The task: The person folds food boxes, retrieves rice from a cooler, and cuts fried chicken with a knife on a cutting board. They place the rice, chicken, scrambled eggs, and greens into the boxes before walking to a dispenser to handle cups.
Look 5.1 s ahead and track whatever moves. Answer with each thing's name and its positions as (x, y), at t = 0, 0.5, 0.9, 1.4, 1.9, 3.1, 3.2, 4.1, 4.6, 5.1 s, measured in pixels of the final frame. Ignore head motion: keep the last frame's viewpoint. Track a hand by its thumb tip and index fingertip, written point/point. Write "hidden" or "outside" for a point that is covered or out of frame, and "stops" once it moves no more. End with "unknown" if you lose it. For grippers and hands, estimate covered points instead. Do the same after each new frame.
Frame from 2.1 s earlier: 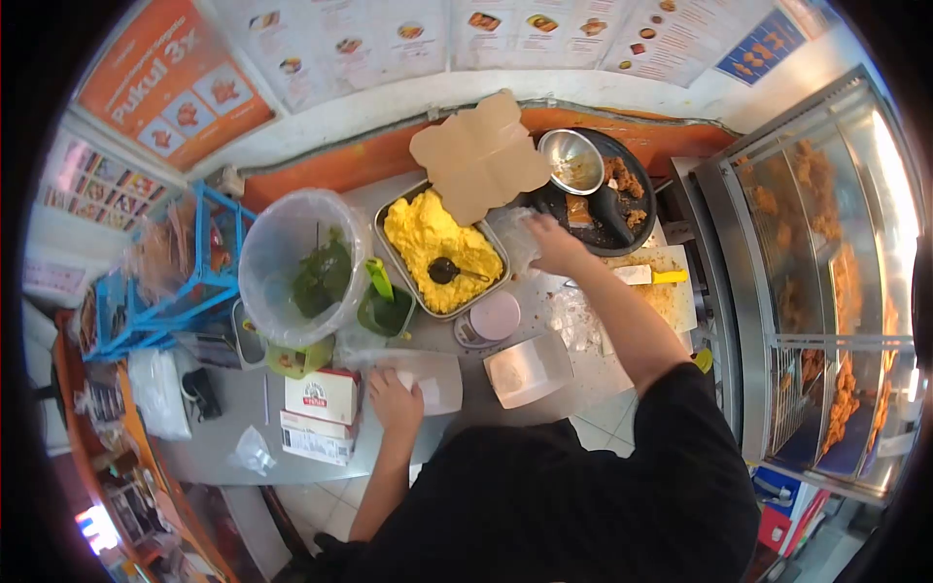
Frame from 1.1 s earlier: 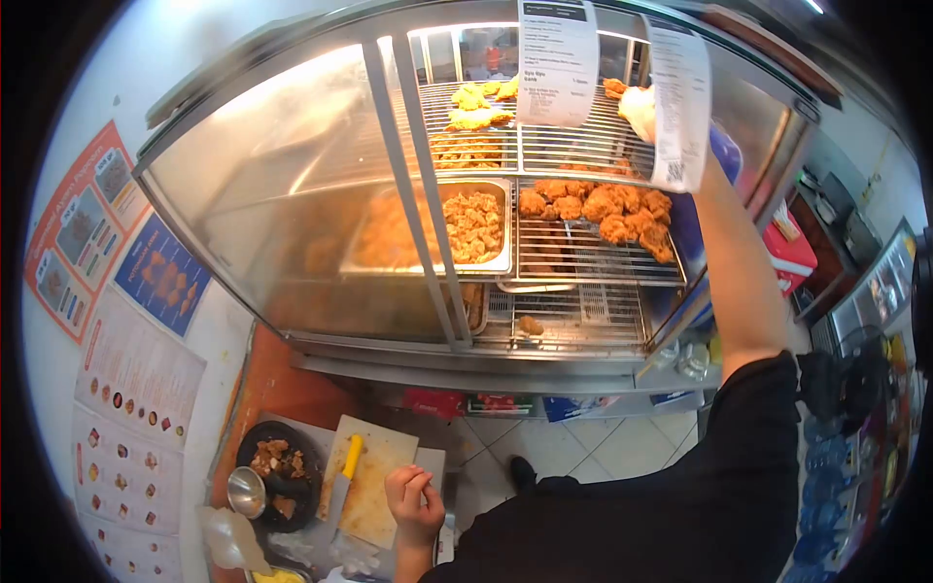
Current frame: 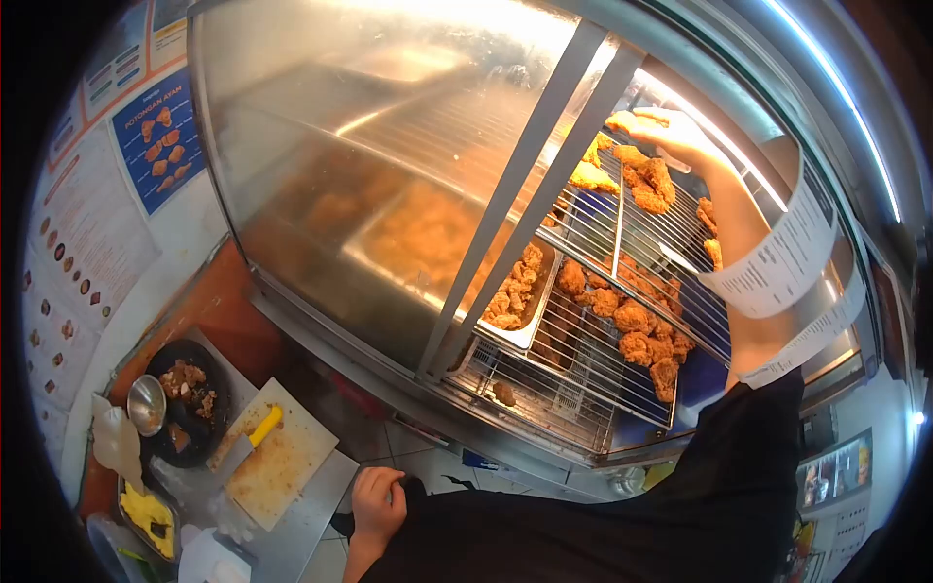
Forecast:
knife with yellow handle: (243, 449) (243, 449) (243, 449) (243, 449) (243, 449) (234, 456) (236, 453) (268, 459) (264, 457) (272, 467)
fried chicken fillet: (636, 122) (602, 162) (600, 152) (664, 155) (410, 469) (250, 481) (252, 479) (254, 489) stops
fried chicken fillet: (650, 181) (629, 163) (609, 148) (672, 147) (419, 444) (266, 468) stops
small clear plastic bag: (652, 128) hidden hidden hidden (383, 512) (224, 512) stops
left hand: (394, 480)/(398, 474) (385, 492)/(389, 487) (360, 506)/(362, 500) (352, 502)/(353, 498) (292, 543)/(293, 533) (263, 496)/(244, 484) (263, 493)/(247, 482) (214, 447)/(196, 432) (208, 447)/(186, 431) (219, 454)/(198, 438)
right hand: (628, 141)/(623, 121) (592, 185)/(590, 136) (610, 161)/(593, 124) (688, 182)/(672, 167) (417, 478)/(413, 454) (260, 433)/(246, 423) (265, 432)/(251, 427) (272, 450)/(288, 434) (268, 446)/(286, 430) (279, 455)/(297, 440)

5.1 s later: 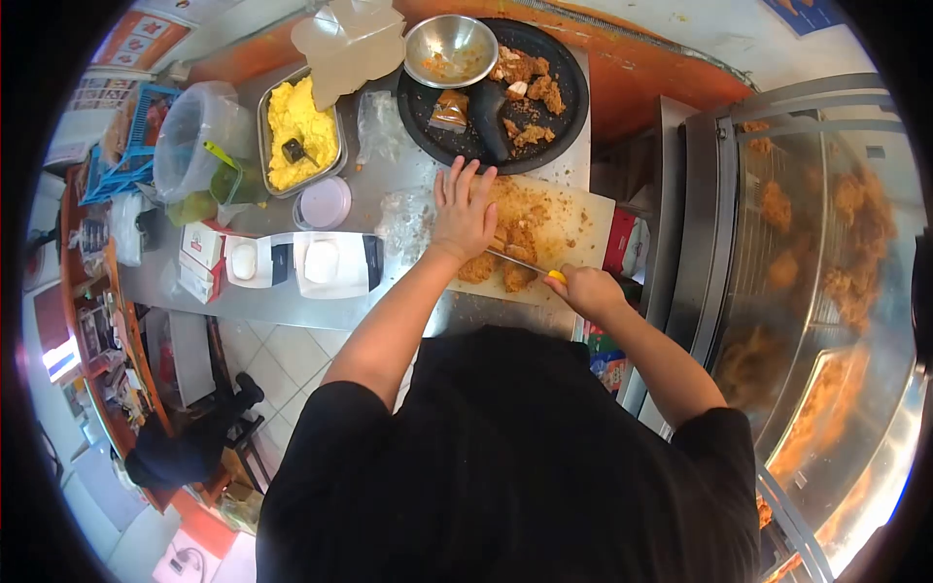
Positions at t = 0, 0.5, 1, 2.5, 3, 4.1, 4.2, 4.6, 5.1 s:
knife with yellow handle: (518, 261) (512, 265) (512, 271) (532, 256) (536, 256) (511, 281) (507, 279) (505, 209) (489, 193)
fried chicken fillet: (478, 264) (478, 264) (478, 264) (478, 264) (474, 254) (491, 249) stops
small clear plastic bag: (404, 219) (404, 219) (404, 219) (404, 219) (404, 219) (404, 219) (404, 219) (404, 219) (523, 239)
left hand: (493, 202)/(493, 166) (482, 207)/(483, 171) (477, 224)/(479, 190) (457, 304)/(441, 277) (478, 272)/(452, 255) (483, 215)/(479, 191) (480, 211)/(475, 185) (380, 264)/(362, 241) (403, 405)/(397, 393)
right hand: (546, 277)/(570, 280) (543, 281)/(567, 281) (540, 286)/(563, 285) (569, 313)/(581, 320) (578, 309)/(588, 317) (537, 302)/(560, 303) (537, 299)/(559, 301) (550, 243)/(573, 244) (502, 285)/(507, 235)

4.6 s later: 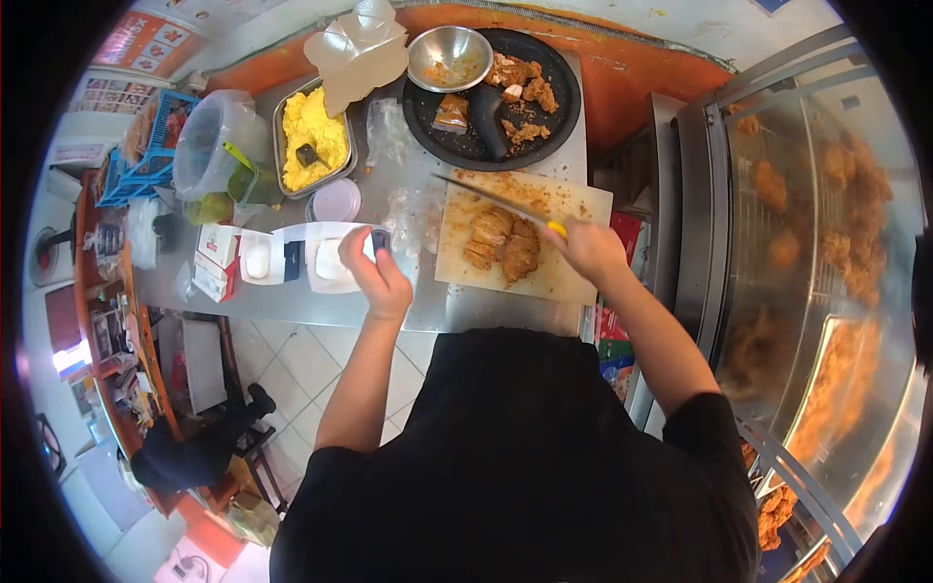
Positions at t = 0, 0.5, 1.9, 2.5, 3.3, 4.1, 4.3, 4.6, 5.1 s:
knife with yellow handle: (504, 201) (488, 189) stops
fried chicken fillet: (488, 236) (488, 236) (471, 241) (494, 234) (269, 268) (273, 259) stops
fried chicken fillet: (520, 252) (517, 248) (337, 266) stops
small clear plastic bag: (413, 219) (525, 234) (472, 245) hidden hidden hidden hidden hidden hidden
left hand: (384, 247)/(368, 225) (409, 399)/(403, 387) (310, 291)/(307, 282) (285, 321)/(284, 315) (240, 288)/(239, 280) (229, 310)/(227, 301) (237, 330)/(235, 322) (238, 324)/(236, 316) (230, 315)/(227, 307)
right hand: (548, 230)/(572, 232) (505, 275)/(507, 224) (453, 259)/(466, 225) (473, 248)/(468, 218) (247, 274)/(236, 262) (316, 159)/(327, 152) (315, 147)/(329, 144) (315, 146)/(315, 162) (305, 172)/(313, 171)

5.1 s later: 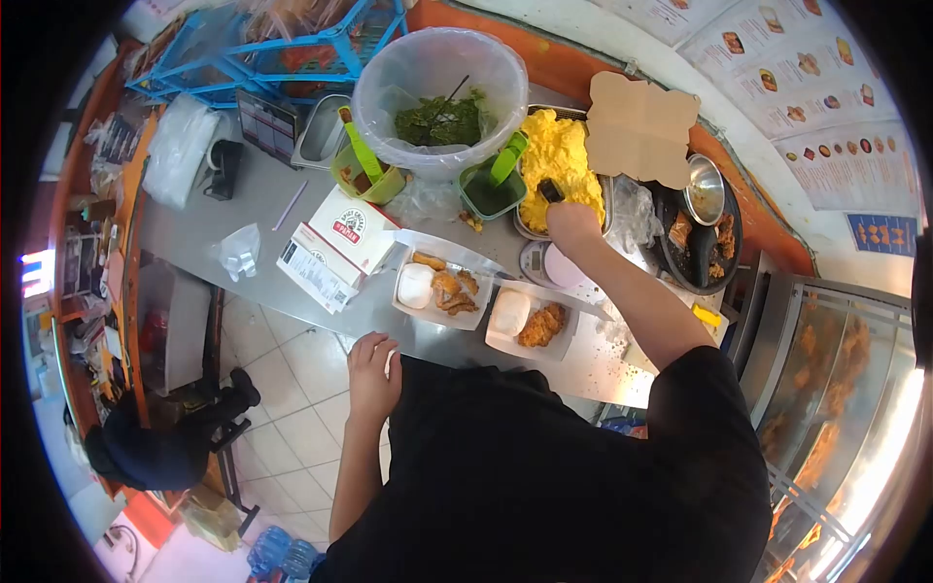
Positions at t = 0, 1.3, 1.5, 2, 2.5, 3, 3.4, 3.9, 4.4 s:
black serving scoop: (551, 191) (574, 256) (495, 301) (488, 300) (583, 160) (594, 174) (626, 279) (566, 327) (543, 172)
portion of scrambled egg: hidden (577, 247) (500, 297) (436, 308) stops
portion of scrambled egg: hidden hidden hidden hidden hidden hidden (617, 266) (538, 307) (538, 307)
small clear plastic bag: hidden (605, 315) (570, 331) (492, 365) (541, 358) (590, 350) (628, 343) (623, 276) (611, 202)
left hand: (395, 354)/(394, 342) (398, 323)/(401, 311) (395, 321)/(402, 308) (393, 319)/(399, 308) (379, 343)/(384, 329) (382, 370)/(382, 358) (382, 341)/(389, 330) (337, 324)/(346, 315) (312, 311)/(317, 302)
right hand: (558, 217)/(561, 219) (602, 279)/(590, 279) (515, 327)/(514, 321) (508, 330)/(501, 332) (587, 186)/(588, 184) (607, 178)/(604, 187) (642, 311)/(635, 308) (544, 352)/(556, 343) (610, 193)/(620, 202)

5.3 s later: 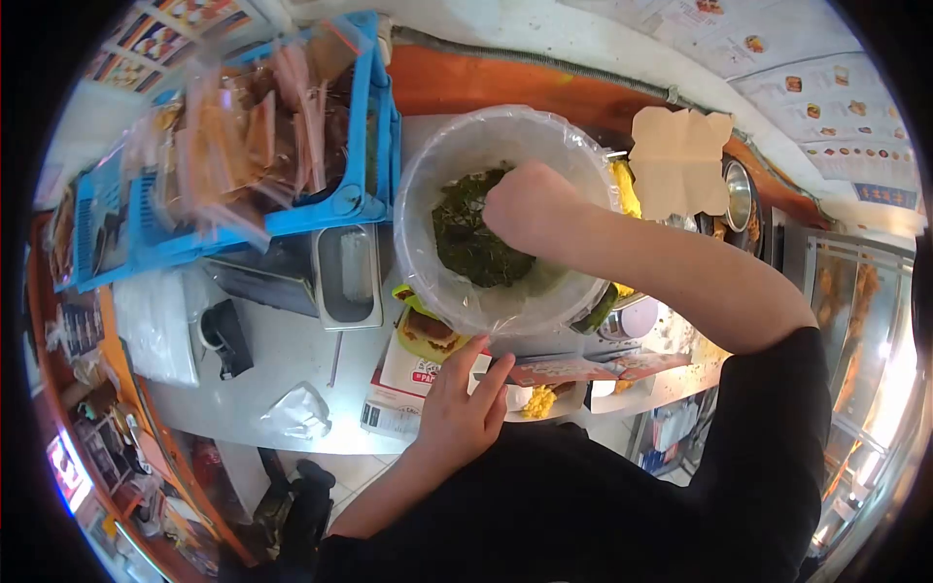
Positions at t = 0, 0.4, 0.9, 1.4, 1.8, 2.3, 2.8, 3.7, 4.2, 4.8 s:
long black spoon: hidden hidden (521, 231) (581, 229) (611, 390) (563, 385) (557, 379) (622, 399) (710, 291) hidden
spoonful of greens: hidden hidden hidden (531, 199) (571, 367) (558, 378) (554, 375) (541, 374) stops
left hand: (499, 388)/(507, 356) (516, 382)/(508, 337) (511, 400)/(501, 361) (434, 483)/(432, 475) (427, 491)/(435, 481) (437, 507)/(443, 496) (464, 508)/(471, 497) (475, 506)/(484, 495) (427, 510)/(436, 498) (192, 445)/(190, 432)
right hand: (519, 221)/(521, 219) (532, 261)/(537, 257) (508, 239)/(501, 240) (600, 286)/(574, 271) (641, 448)/(624, 430) (570, 424)/(570, 409) (567, 422)/(569, 405) (623, 442)/(629, 428) (687, 388)/(680, 361) (163, 232)/(178, 208)

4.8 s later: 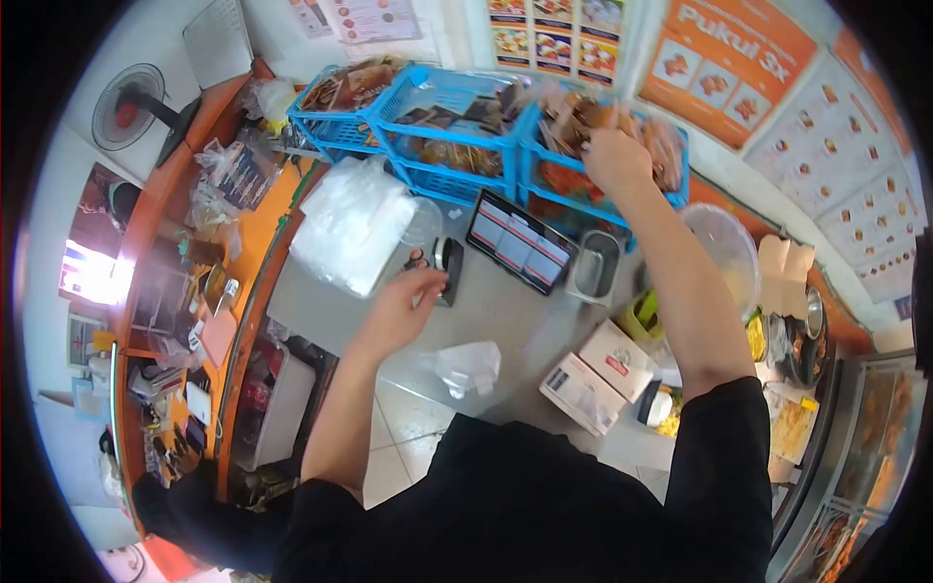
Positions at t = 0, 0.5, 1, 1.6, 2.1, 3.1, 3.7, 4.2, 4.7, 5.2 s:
brown sauce packet: (601, 120) (668, 332) (656, 506) (716, 446) (606, 460) (575, 445) (730, 470) (745, 460) hidden hidden
dark sauce packet: hidden hidden hidden (496, 351) (588, 466) (556, 451) (680, 396) stops
small clear plastic bag: hidden hidden hidden hidden (617, 490) (579, 474) (609, 464) (635, 454) (536, 377) hidden
left hand: (434, 286)/(442, 277) (485, 103)/(483, 97) (474, 99)/(467, 98) (488, 343)/(494, 336) (581, 469)/(578, 462) (544, 439)/(542, 435) (523, 448)/(520, 446) (620, 482)/(626, 469) (535, 391)/(531, 373) (568, 337)/(580, 309)
right hand: (591, 144)/(593, 144) (663, 332)/(665, 329) (664, 498)/(664, 493) (703, 446)/(707, 437) (608, 471)/(605, 468) (569, 456)/(571, 452) (733, 471)/(737, 470) (668, 431)/(652, 415) (595, 536)/(600, 525) (533, 551)/(536, 547)

